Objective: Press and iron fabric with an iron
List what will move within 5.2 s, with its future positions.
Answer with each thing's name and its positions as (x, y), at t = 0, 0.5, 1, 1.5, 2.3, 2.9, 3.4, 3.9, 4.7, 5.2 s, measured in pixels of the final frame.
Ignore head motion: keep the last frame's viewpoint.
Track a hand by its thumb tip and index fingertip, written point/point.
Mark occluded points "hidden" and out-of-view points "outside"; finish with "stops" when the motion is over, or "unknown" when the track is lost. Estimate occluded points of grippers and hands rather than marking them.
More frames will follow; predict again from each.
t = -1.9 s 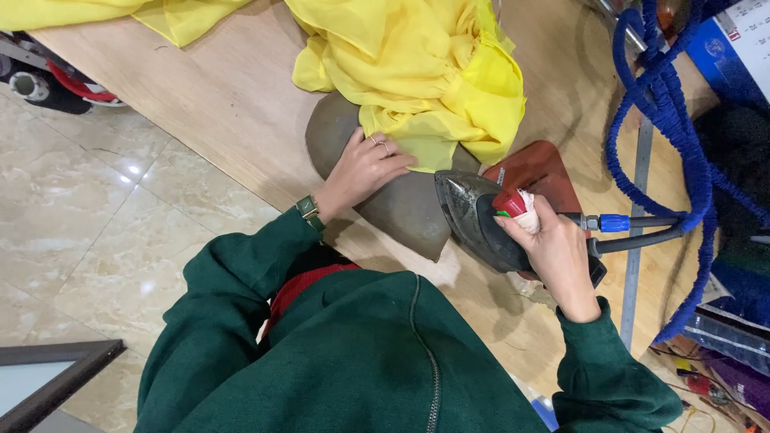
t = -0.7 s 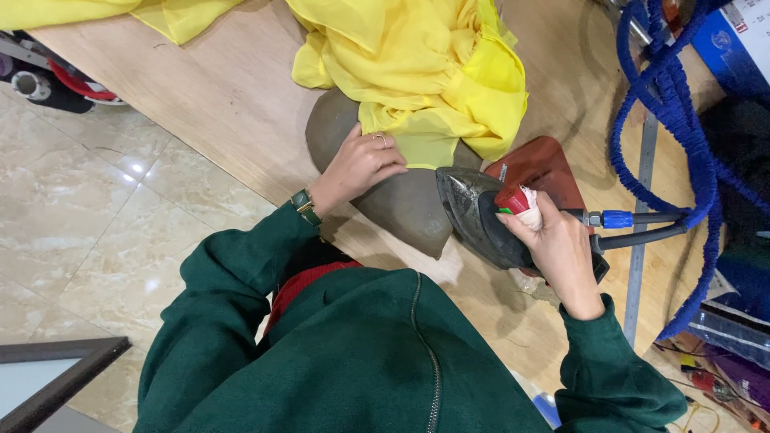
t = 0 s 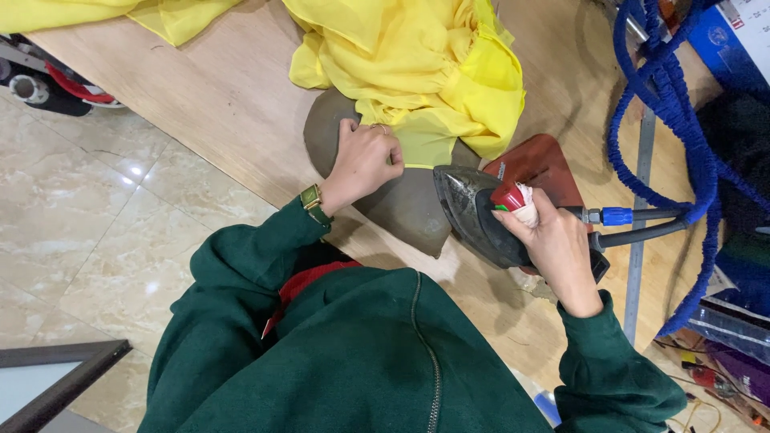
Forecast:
steam iron with red handle: (504, 219) (503, 220) (534, 230) (552, 215) (563, 218) stops
left hand: (396, 163)/(391, 168) (402, 167)/(405, 166) (403, 165)/(405, 166) (404, 163)/(407, 162) (384, 159)/(384, 154) (372, 159)/(375, 153) (377, 158)/(373, 158) stops
right hand: (497, 213)/(522, 205) (493, 213)/(522, 206) (533, 213)/(558, 212) (550, 183)/(598, 172) (430, 164)/(432, 163) (428, 167)/(429, 164) (430, 167)/(425, 160) (433, 172)/(435, 162) (436, 168)/(440, 165) (436, 168)/(442, 167)

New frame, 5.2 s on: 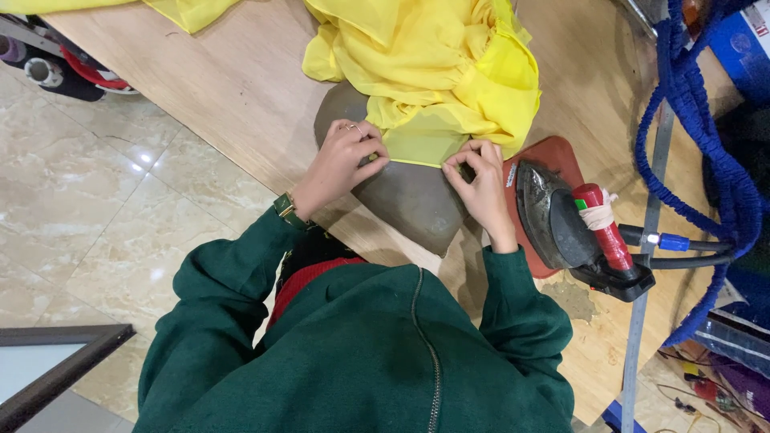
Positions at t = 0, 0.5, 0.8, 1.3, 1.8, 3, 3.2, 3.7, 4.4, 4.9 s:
steam iron with red handle: (575, 226) (575, 226) (575, 226) (575, 226) (575, 226) (575, 226) (575, 226) (575, 226) (575, 226) (533, 229)
left hand: (386, 159)/(382, 159) (382, 155)/(375, 159) (382, 163)/(373, 161) (378, 161)/(378, 142) (380, 149)/(430, 167) (389, 150)/(437, 174) (397, 156)/(436, 172) (399, 156)/(432, 172) (393, 159)/(435, 175) (406, 158)/(437, 175)
right hand: (445, 168)/(451, 167) (443, 170)/(449, 169) (442, 171)/(448, 168) (441, 169)/(457, 167) (442, 171)/(474, 162) (561, 190)/(578, 181) (457, 182)/(461, 167) (444, 169)/(450, 169) (576, 189)/(629, 181) (549, 217)/(563, 181)

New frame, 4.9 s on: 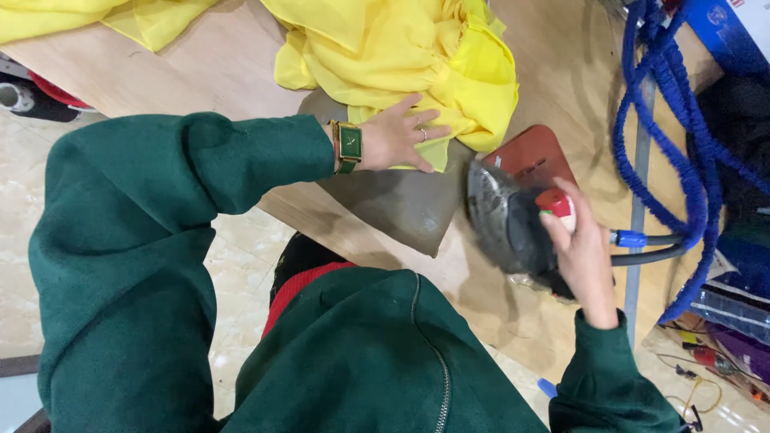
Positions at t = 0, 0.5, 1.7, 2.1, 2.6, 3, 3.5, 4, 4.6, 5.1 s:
steam iron with red handle: (529, 226) (506, 222) (465, 216) (463, 216) (463, 217) (466, 218) (466, 218) (495, 225) (512, 227) (531, 226)
left hand: (397, 160)/(430, 175) (399, 162)/(432, 175) (372, 167)/(371, 153) (367, 175)/(362, 169) (368, 186)/(360, 175) (364, 172)/(357, 171) (360, 170)/(354, 158) (357, 173)/(355, 146) (359, 171)/(357, 156) (361, 170)/(358, 157)
right hand: (543, 210)/(555, 173) (497, 214)/(511, 185) (462, 215)/(470, 184) (460, 213)/(468, 182) (460, 212)/(467, 181) (464, 212)/(471, 181) (464, 212)/(470, 181) (486, 217)/(497, 187) (506, 215)/(515, 185) (533, 213)/(542, 184)

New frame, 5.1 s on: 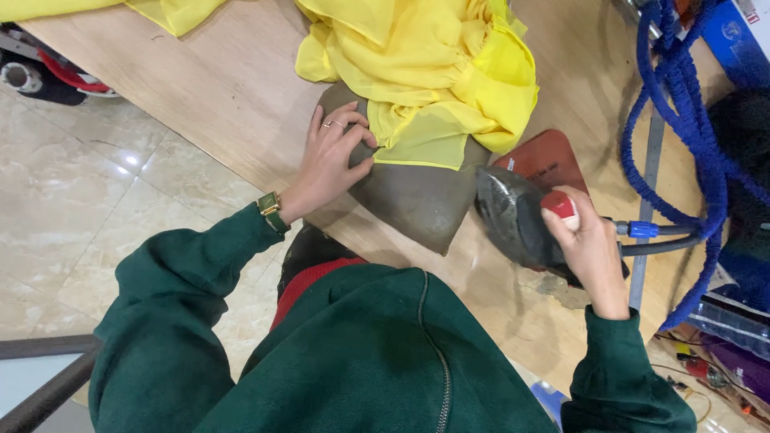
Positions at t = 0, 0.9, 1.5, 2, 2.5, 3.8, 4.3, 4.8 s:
steam iron with red handle: (539, 224) (566, 217) stops
yellow chiffon garment: (421, 66) (407, 59) (408, 57) (410, 56) stops
left hand: (370, 162)/(369, 148) (368, 163)/(363, 157) (370, 165)/(364, 160) (375, 165)/(365, 158) (374, 158)/(365, 158) (372, 162)/(371, 160) (365, 162)/(375, 163) (360, 165)/(375, 165)
right hand: (541, 211)/(551, 184) (381, 170)/(385, 160) (381, 163)/(386, 161) (382, 162)/(387, 160) (382, 159)/(390, 158) (389, 165)/(392, 154) (435, 179)/(427, 163) (394, 161)/(400, 159)

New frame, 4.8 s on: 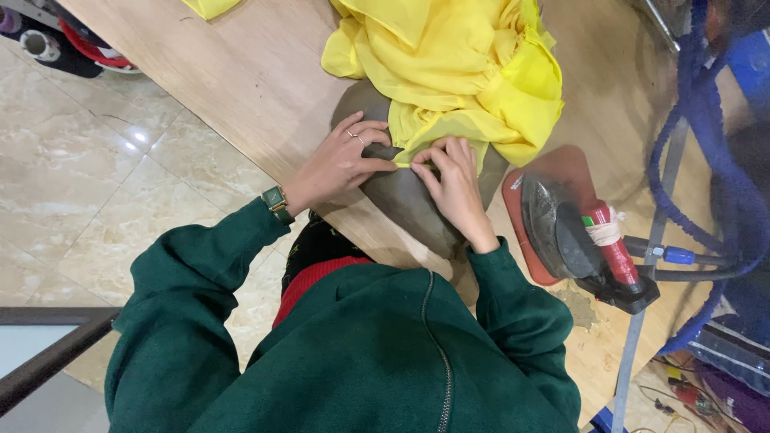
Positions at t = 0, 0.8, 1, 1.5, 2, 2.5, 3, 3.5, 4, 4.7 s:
steam iron with red handle: (580, 238) (580, 238) (580, 238) (580, 238) (576, 242) (502, 226) (488, 212) (455, 204) (455, 204) (529, 237)
left hand: (376, 166)/(392, 168) (373, 167)/(386, 165) (387, 174)/(384, 165) (401, 156)/(385, 168) (403, 156)/(389, 168) (402, 161)/(386, 172) (400, 166)/(389, 165) (372, 163)/(383, 155) (361, 182)/(372, 145) (393, 217)/(401, 162)
right hand: (412, 166)/(419, 164) (430, 166)/(438, 167) (432, 164)/(442, 166) (495, 169)/(508, 160) (583, 231)/(590, 214) (494, 221)/(514, 198) (481, 203)/(498, 183) (448, 202)/(462, 179) (445, 201)/(464, 182) (525, 225)/(540, 209)

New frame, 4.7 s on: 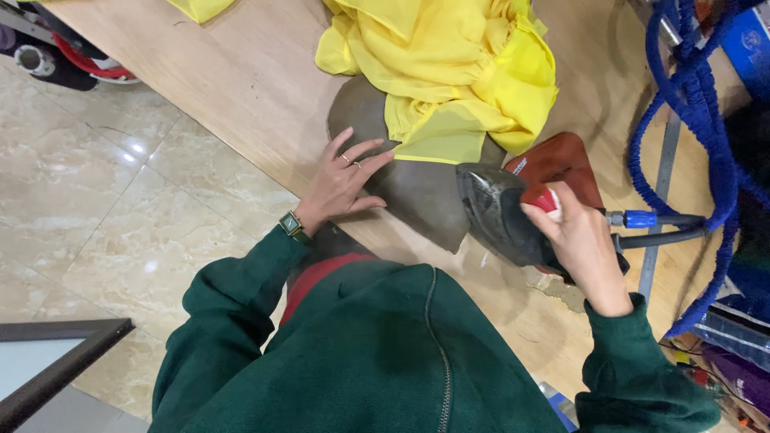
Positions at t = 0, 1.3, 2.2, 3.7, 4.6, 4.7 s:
steam iron with red handle: (525, 221) (576, 224) stops
yellow chiffon garment: (440, 66) (437, 35) (393, 56) (376, 51) (383, 44) (382, 44)
left hand: (389, 208)/(393, 152) (484, 83)/(482, 85) (373, 184)/(366, 136) (358, 102)/(351, 120) (383, 73)/(386, 81) (382, 77)/(385, 79)
right hand: (520, 209)/(535, 193) (569, 111)/(580, 81) (458, 154)/(462, 112) (445, 79)/(436, 67) (482, 101)/(491, 85) (470, 109)/(484, 93)

